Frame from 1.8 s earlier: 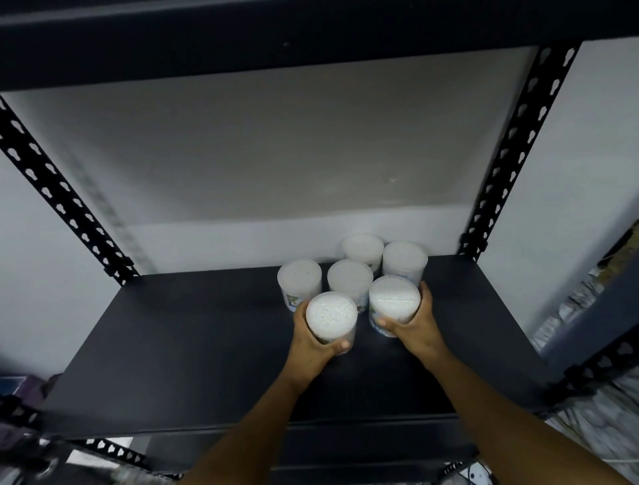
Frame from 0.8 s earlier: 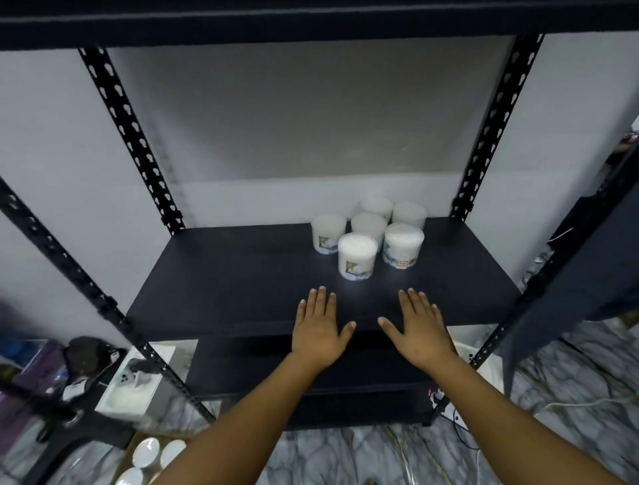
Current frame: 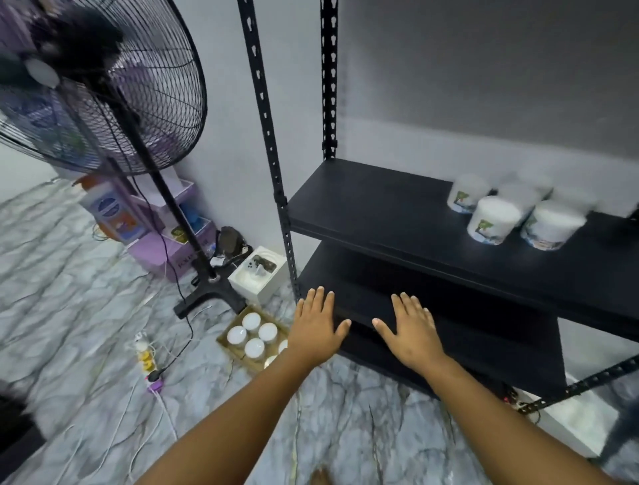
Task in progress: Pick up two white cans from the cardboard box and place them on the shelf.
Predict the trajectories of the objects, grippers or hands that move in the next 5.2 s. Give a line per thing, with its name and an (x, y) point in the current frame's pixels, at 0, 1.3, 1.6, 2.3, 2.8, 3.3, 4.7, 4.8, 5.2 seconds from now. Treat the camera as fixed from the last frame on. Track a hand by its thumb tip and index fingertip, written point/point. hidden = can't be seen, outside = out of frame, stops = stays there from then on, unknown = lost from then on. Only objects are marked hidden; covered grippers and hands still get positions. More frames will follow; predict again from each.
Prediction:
white can with green label: (271, 362) (271, 362) (271, 362) (273, 359) (269, 355) (267, 353) (245, 336) (240, 332) (211, 298)
white can with blue label: (284, 347) (284, 347) (284, 347) (287, 346) (288, 343) (287, 343) (271, 333) (266, 329) (247, 292)
left hand: (347, 316)/(329, 286) (269, 344)/(259, 331) (276, 362)/(267, 346) (280, 369)/(267, 348) (276, 364)/(262, 346) (275, 363)/(260, 347) (256, 347)/(242, 330) (251, 345)/(237, 327) (225, 315)/(208, 295)
right hand: (376, 316)/(396, 290) (274, 338)/(284, 325) (278, 354)/(286, 336) (285, 358)/(290, 335) (283, 355)/(290, 334) (282, 355)/(289, 332) (265, 347)/(273, 323) (260, 342)/(269, 319) (238, 307)/(252, 281)

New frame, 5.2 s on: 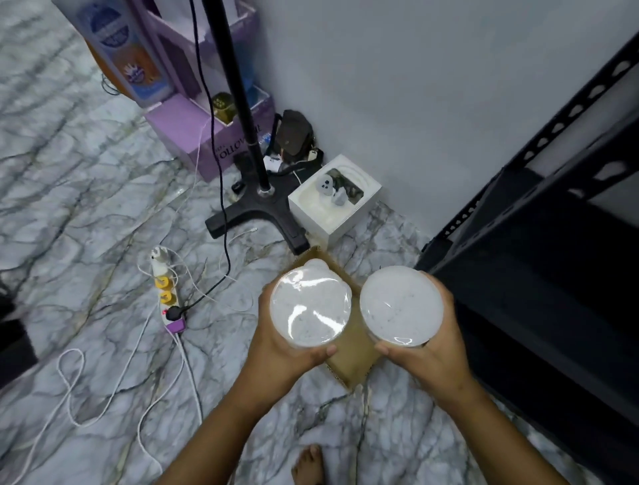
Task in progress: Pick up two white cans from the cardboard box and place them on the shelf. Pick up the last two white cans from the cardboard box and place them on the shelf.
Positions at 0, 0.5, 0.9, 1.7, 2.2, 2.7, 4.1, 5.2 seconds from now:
white can with green label: (310, 306) (443, 310) hidden hidden hidden hidden outside outside
white can with blue label: (401, 306) outside hidden hidden hidden outside outside outside
left hand: (335, 351)/(296, 285) (494, 425)/(394, 243) unknown
right hand: (378, 348)/(412, 278) outside unknown

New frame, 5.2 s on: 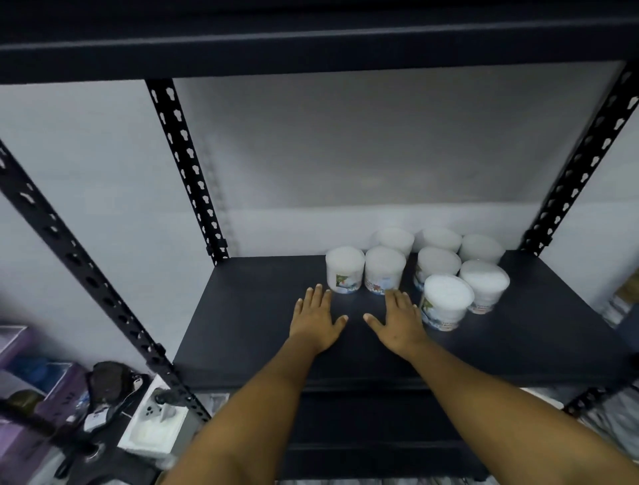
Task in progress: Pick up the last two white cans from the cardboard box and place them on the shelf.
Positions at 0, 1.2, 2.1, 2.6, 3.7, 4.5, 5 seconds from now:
left hand: (345, 313)/(325, 286) outside/(185, 476) outside outside outside outside outside
right hand: (366, 313)/(389, 286) outside/(281, 452) outside outside outside outside outside

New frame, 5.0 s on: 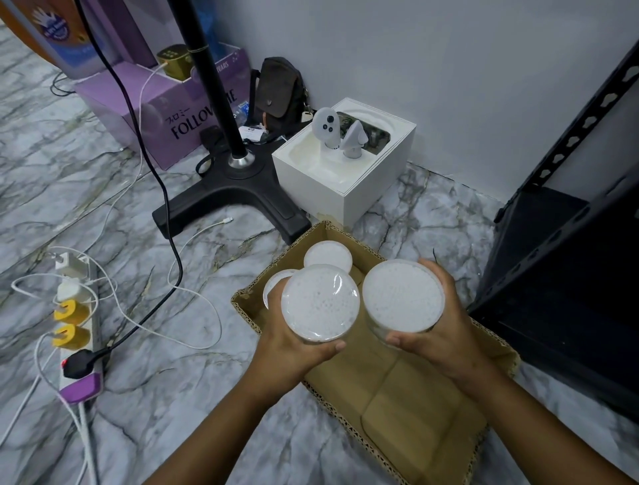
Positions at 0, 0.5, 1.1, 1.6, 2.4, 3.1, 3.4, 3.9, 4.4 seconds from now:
white can with green label: (319, 304) (290, 248) hidden hidden hidden hidden hidden hidden hidden
white can with blue label: (402, 298) (420, 259) hidden hidden hidden hidden hidden hidden hidden
left hand: (348, 345)/(303, 274) (336, 315)/(271, 223) unknown
right hand: (387, 342)/(412, 264) (396, 321)/(429, 215) unknown

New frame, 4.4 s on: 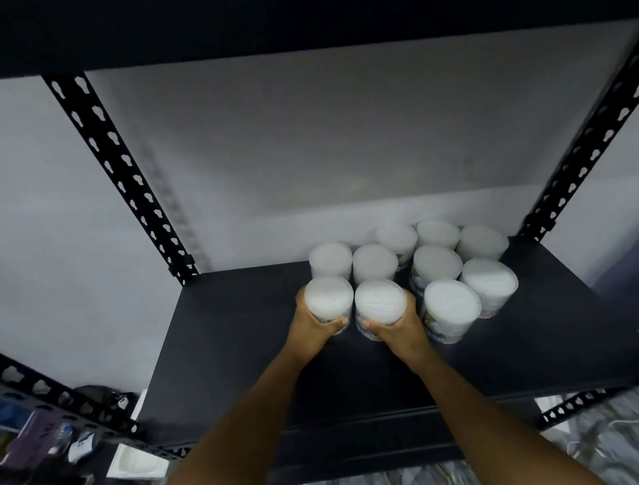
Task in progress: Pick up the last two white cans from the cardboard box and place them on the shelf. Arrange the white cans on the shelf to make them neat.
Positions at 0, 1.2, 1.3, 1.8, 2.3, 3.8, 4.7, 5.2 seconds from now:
white can with green label: (330, 260) (317, 248) stops
white can with blue label: (374, 262) (358, 247) (358, 247) (357, 249) (357, 249) hidden hidden hidden
white can with green label: (329, 301) (326, 283) stops
white can with blue label: (379, 306) (375, 284) (376, 284) (375, 287) (375, 287) hidden hidden hidden
left hand: (347, 323)/(316, 285) (344, 304)/(311, 273) (343, 304)/(310, 273) (334, 332)/(309, 299) (316, 381)/(291, 341) outside outside outside
right hand: (362, 324)/(391, 287) (361, 300)/(387, 269) (361, 302)/(388, 268) (366, 338)/(394, 302) (347, 378)/(364, 335) outside outside outside

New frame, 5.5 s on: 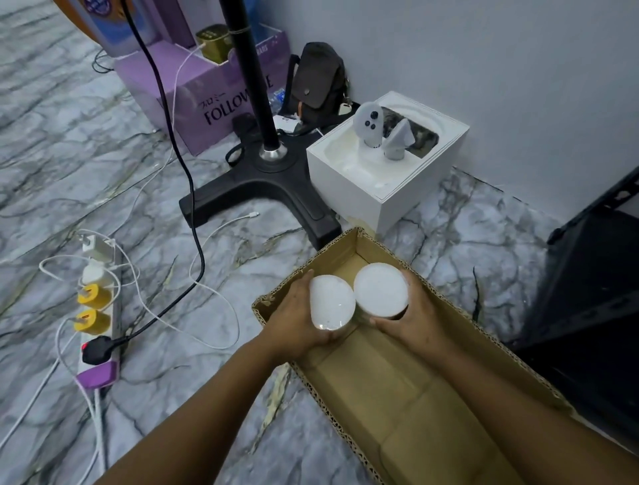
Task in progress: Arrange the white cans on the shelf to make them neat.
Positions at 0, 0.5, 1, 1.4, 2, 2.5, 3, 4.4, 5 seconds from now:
white round can: (330, 302) (317, 294) (325, 296) (323, 297) hidden hidden hidden hidden hidden
white round can: (380, 290) (390, 284) (405, 282) (413, 281) outside hidden hidden hidden hidden
left hand: (344, 332)/(311, 266) (342, 331)/(288, 263) (347, 343)/(304, 267) (350, 340)/(305, 264) (404, 289)/(251, 76) unknown
right hand: (367, 320)/(390, 267) (377, 325)/(404, 249) (396, 332)/(418, 252) (395, 334)/(422, 248) (559, 289)/(620, 40) unknown

